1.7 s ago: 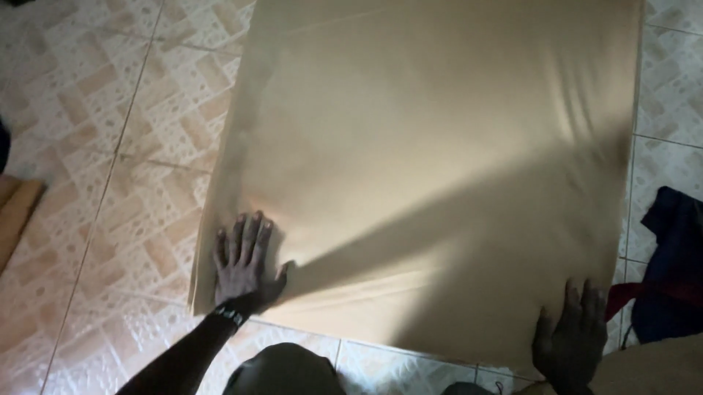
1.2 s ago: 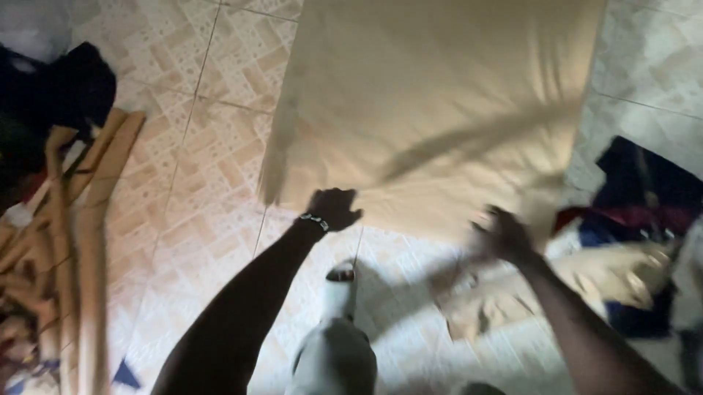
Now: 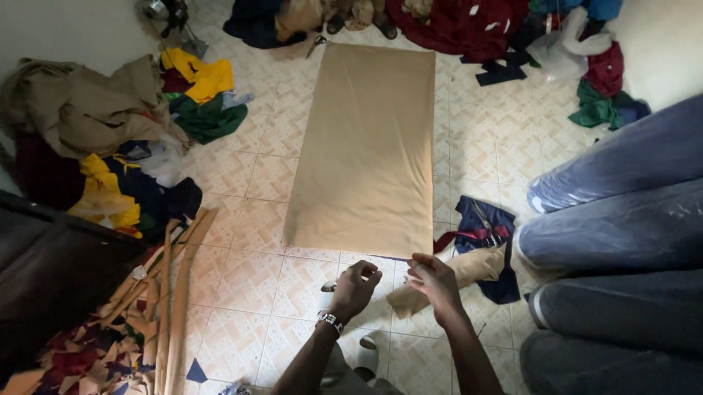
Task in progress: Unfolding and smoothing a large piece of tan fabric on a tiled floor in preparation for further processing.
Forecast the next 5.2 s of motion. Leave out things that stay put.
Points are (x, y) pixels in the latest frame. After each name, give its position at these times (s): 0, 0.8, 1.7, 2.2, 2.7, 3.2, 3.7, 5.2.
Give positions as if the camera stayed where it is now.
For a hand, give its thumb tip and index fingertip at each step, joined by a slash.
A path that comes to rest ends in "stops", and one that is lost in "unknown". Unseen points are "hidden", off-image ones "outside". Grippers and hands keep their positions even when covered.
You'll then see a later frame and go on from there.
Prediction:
large tan fabric sheet: hidden (220, 41) (355, 113) (362, 155) (355, 166) (384, 166) (376, 146) (388, 170)
left hand: (380, 271)/(377, 268) (181, 185)/(206, 181) (312, 210)/(310, 207) (351, 237)/(348, 254) (382, 279)/(361, 278) (375, 200)/(359, 202) (383, 261)/(385, 266) (337, 267)/(323, 266)
right hand: (411, 264)/(413, 256) (343, 154)/(335, 160) (378, 211)/(359, 220) (407, 246)/(405, 247) (385, 259)/(389, 251) (396, 266)/(388, 260) (420, 251)/(419, 238) (476, 262)/(486, 258)

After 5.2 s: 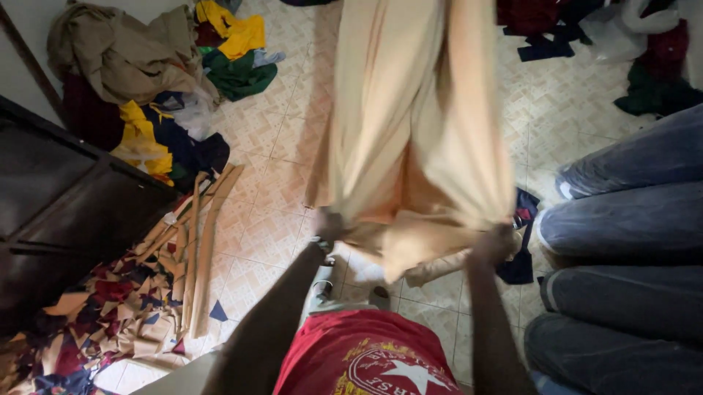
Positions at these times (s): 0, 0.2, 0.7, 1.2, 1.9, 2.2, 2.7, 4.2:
large tan fabric sheet: (417, 126) (430, 128) (407, 127) (399, 119) (425, 145) (426, 156) (394, 133) (413, 122)
left hand: (358, 218)/(344, 215) (275, 215)/(275, 211) (313, 188)/(316, 188) (426, 169)/(421, 180) (332, 185)/(330, 177) (286, 188)/(290, 185) (414, 202)/(416, 206) (412, 212)/(415, 214)
right hand: (496, 226)/(506, 223) (591, 235)/(593, 238) (499, 196)/(490, 193) (416, 205)/(422, 204) (531, 217)/(531, 212) (565, 221)/(557, 223) (433, 216)/(426, 211) (410, 225)/(412, 223)

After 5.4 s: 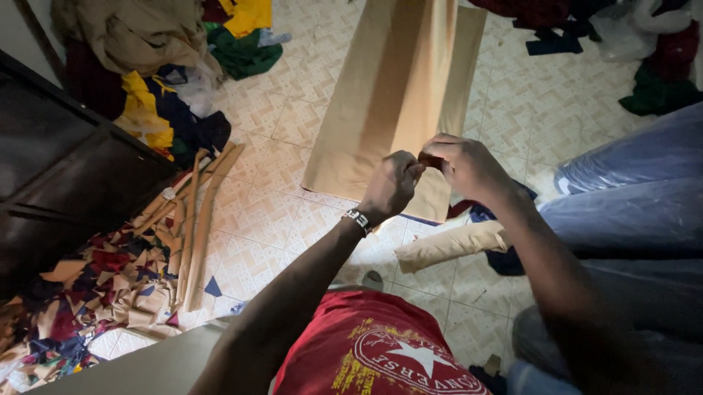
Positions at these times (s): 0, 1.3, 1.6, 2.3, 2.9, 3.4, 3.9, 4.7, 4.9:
large tan fabric sheet: (421, 88) (495, 117) (478, 36) (255, 33) (381, 79) (391, 148) (387, 162) (377, 169) (381, 170)
right hand: (443, 155)/(421, 155) (398, 189)/(386, 187) (413, 170)/(404, 163) (469, 137)/(467, 144) (487, 169)/(490, 177) (485, 200)/(481, 196) (462, 191)/(465, 200) (446, 207)/(450, 210) (447, 209)/(452, 212)

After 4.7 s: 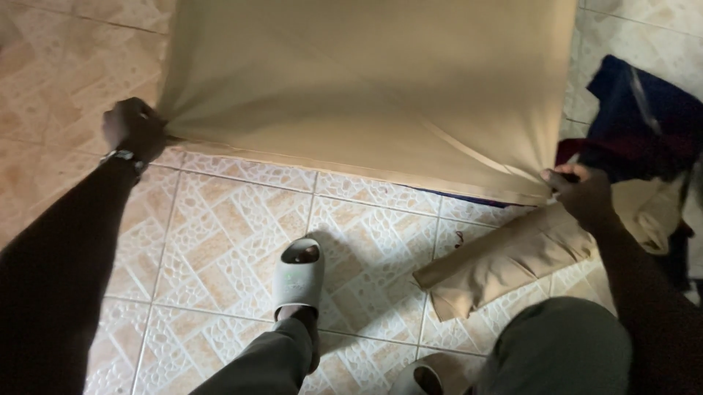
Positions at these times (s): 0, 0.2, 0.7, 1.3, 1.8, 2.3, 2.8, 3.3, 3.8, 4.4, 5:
large tan fabric sheet: (368, 86) (379, 86) (384, 85) (366, 89) stops
left hand: (167, 123)/(159, 121) (154, 123)/(151, 125) (148, 134)/(154, 133) (164, 149)/(145, 135) (159, 143)/(151, 137) (158, 141)/(152, 133) (161, 144)/(156, 134) (154, 142)/(154, 131) (152, 136)/(157, 133) (152, 128)/(151, 128) (187, 100)/(172, 71)
right hand: (544, 170)/(551, 176) (544, 175)/(551, 180) (539, 180)/(545, 184) (539, 183)/(546, 185) (537, 180)/(546, 186) (536, 177)/(542, 181) (536, 178)/(543, 182) (537, 177)/(544, 184) (538, 178)/(546, 186) (539, 184)/(548, 185) (539, 191)/(546, 190)

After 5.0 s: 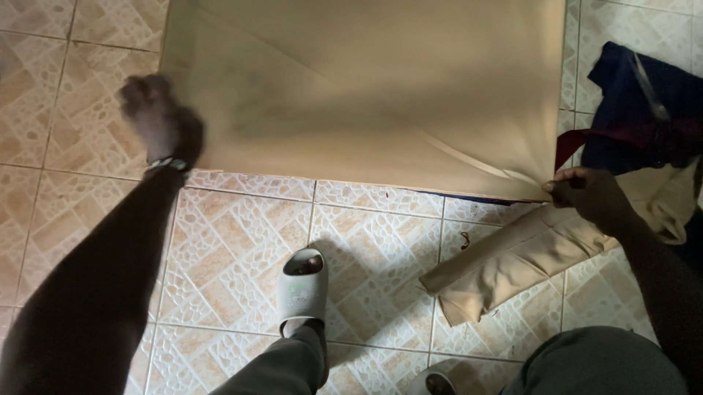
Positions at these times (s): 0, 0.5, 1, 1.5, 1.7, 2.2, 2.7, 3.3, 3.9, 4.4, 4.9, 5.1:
large tan fabric sheet: (362, 93) (364, 85) (364, 74) (371, 72) (372, 75) (380, 81) (381, 75) (388, 81) (361, 66) (363, 68) (361, 73) (363, 76)
left hand: (182, 117)/(166, 90) (337, 106)/(302, 59) (338, 104)/(304, 58) (338, 104)/(305, 58) (338, 105)/(307, 58) (298, 128)/(273, 80) (253, 143)/(219, 102) (197, 151)/(167, 123) (304, 154)/(284, 117) (304, 154)/(283, 119) stops
right hand: (545, 187)/(552, 185) (554, 199)/(551, 188) (485, 125)/(517, 92) (491, 123)/(521, 91) (492, 124)/(522, 92) (491, 123)/(521, 92) (490, 124)/(521, 94) (494, 122)/(523, 96) (526, 134)/(540, 119) (532, 130)/(560, 105) (506, 150)/(538, 117) (503, 153)/(534, 119)

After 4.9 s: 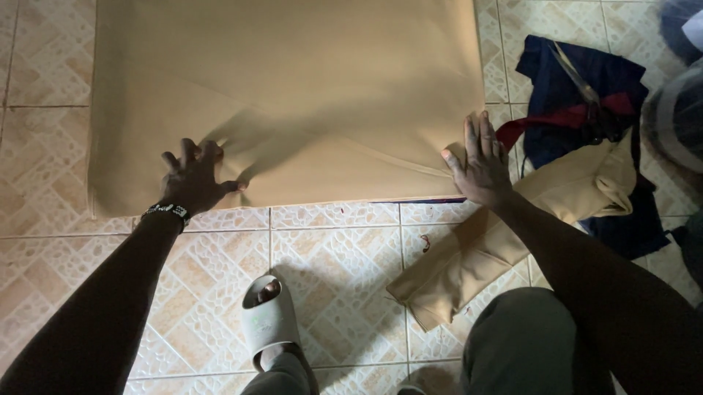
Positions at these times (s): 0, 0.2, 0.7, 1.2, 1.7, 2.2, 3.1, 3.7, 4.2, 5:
large tan fabric sheet: (288, 101) (289, 104) (288, 101) (290, 97) (288, 103) (292, 107) (300, 109) (308, 101) (296, 89) (294, 69)
left hand: (241, 188)/(215, 156) (242, 188)/(215, 156) (242, 188)/(215, 155) (243, 186)/(216, 159) (244, 185)/(217, 158) (244, 185)/(218, 157) (214, 180)/(170, 143) (130, 160)/(102, 176) (83, 165)/(114, 187) (88, 165)/(123, 179)
right hand: (443, 153)/(466, 118) (440, 156)/(461, 121) (444, 155)/(483, 114) (483, 167)/(485, 175) (451, 147)/(471, 111) (445, 153)/(464, 119) (434, 159)/(438, 127) (431, 156)/(434, 127) (422, 152)/(423, 123) (435, 155)/(435, 120)

